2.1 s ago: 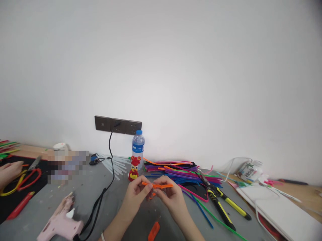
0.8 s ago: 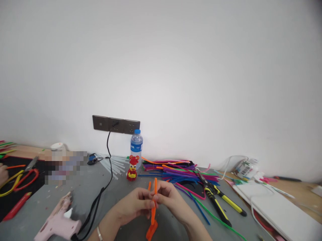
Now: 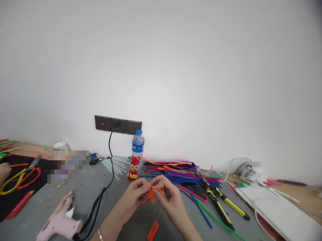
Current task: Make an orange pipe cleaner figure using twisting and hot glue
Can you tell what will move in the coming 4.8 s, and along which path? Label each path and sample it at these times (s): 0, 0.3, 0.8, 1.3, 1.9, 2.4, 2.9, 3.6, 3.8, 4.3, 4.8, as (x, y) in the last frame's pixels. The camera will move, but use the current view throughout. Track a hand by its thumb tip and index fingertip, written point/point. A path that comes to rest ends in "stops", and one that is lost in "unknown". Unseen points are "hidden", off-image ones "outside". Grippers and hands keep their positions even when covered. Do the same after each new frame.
orange pipe cleaner: (152, 190) (151, 190) (153, 187) (155, 188) (156, 184) (150, 184) (151, 185) (154, 184) (154, 184) (151, 186) (151, 184)
left hand: (152, 183)/(145, 192) (149, 180)/(145, 189) (151, 182)/(149, 185) (155, 190)/(153, 188) (154, 186)/(151, 189) (150, 180)/(151, 183) (152, 183)/(150, 185) (155, 187)/(152, 191) (157, 189)/(153, 194) (151, 182)/(150, 188) (151, 181)/(150, 182)
right hand: (154, 189)/(156, 194) (154, 190)/(153, 197) (155, 188)/(154, 192) (161, 186)/(160, 190) (154, 188)/(156, 190) (156, 183)/(156, 190) (152, 187)/(154, 193) (154, 189)/(155, 192) (156, 187)/(155, 184) (155, 187)/(155, 192) (155, 185)/(155, 188)

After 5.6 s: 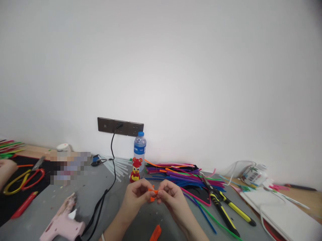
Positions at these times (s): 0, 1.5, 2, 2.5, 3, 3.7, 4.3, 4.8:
right hand: (158, 191)/(160, 192) (157, 194)/(158, 193) (156, 190)/(157, 195) (158, 188)/(157, 192) (157, 190)/(158, 191) (159, 188)/(159, 193) (160, 183)/(157, 189) (157, 195)/(157, 196)

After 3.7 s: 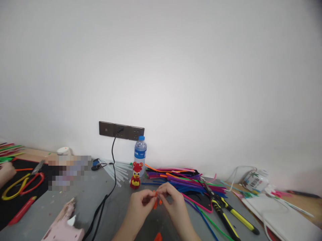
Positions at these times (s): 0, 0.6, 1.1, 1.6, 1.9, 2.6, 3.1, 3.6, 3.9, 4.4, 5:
orange pipe cleaner: (156, 195) (157, 196) (156, 200) (156, 199) (157, 200) (158, 202) (157, 194) (157, 202) (162, 200) (160, 216) (161, 217)
left hand: (157, 198)/(157, 205) (155, 199)/(151, 195) (156, 202)/(152, 201) (155, 202)/(152, 200) (156, 204)/(153, 201) (161, 206)/(153, 197) (154, 195)/(153, 197) (155, 201)/(157, 201) (158, 227)/(151, 215) outside/(156, 237) outside/(155, 236)
right hand: (160, 194)/(160, 199) (161, 189)/(157, 195) (158, 201)/(158, 202) (157, 198)/(158, 203) (157, 197)/(159, 203) (159, 200)/(160, 205) (159, 192)/(161, 197) (162, 204)/(160, 205) (167, 210)/(166, 209) (166, 224)/(163, 219) (167, 227)/(164, 222)

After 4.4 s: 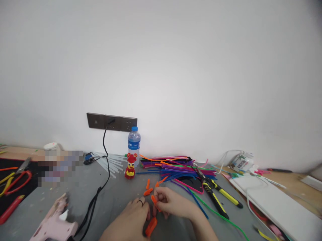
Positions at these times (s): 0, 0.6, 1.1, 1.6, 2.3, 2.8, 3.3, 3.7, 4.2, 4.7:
orange pipe cleaner: (154, 202) (155, 203) (155, 203) (155, 203) (155, 197) (155, 182) (153, 181) (155, 180) (152, 185) (151, 186)
folded orange pipe cleaner piece: (151, 227) (150, 225) (152, 226) (151, 229) (151, 217) (148, 191) (150, 187) stops
left hand: outside/(150, 221) (143, 237)/(150, 220) (141, 237)/(149, 219) (141, 231)/(150, 222) (145, 218)/(151, 214) (151, 193)/(148, 189) (149, 185)/(148, 183) (147, 181)/(145, 174) (148, 183)/(146, 174) (149, 185)/(147, 174)
right hand: (160, 209)/(157, 204) (161, 211)/(158, 207) (160, 213)/(158, 207) (159, 213)/(158, 208) (158, 206)/(158, 201) (154, 185)/(160, 187) (153, 183)/(157, 186) (155, 181)/(158, 185) (153, 185)/(157, 191) (153, 186)/(157, 191)

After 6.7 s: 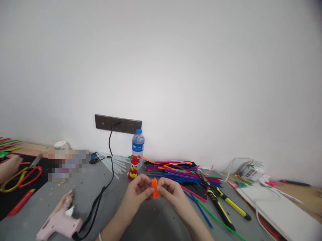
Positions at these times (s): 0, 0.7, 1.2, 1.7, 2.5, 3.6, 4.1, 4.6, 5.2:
left hand: (155, 188)/(151, 186) (155, 188)/(150, 187) (155, 188)/(151, 188) (155, 189)/(149, 188) (150, 181)/(153, 184) (154, 186)/(153, 183) (152, 185)/(152, 182) stops

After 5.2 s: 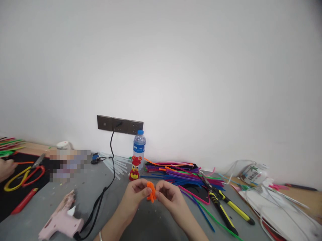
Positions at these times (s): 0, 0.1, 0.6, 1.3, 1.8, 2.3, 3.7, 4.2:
orange pipe cleaner: (152, 189) (152, 189) (152, 190) (152, 187) (149, 184) (153, 186) (153, 183) (157, 189)
folded orange pipe cleaner piece: (150, 189) (150, 189) (149, 190) (149, 187) (147, 184) (151, 186) (153, 185) (156, 192)
left hand: (152, 188)/(152, 190) (152, 188)/(150, 191) (152, 189)/(148, 191) (152, 186)/(148, 191) (150, 181)/(146, 185) (152, 186)/(152, 185) (151, 187)/(152, 186) (154, 193)/(155, 190)
right hand: (154, 191)/(156, 195) (154, 192)/(156, 196) (154, 194)/(157, 195) (149, 190)/(155, 192) (153, 188)/(153, 188) (152, 188)/(156, 187) (161, 184)/(160, 177) (68, 225)/(73, 203)

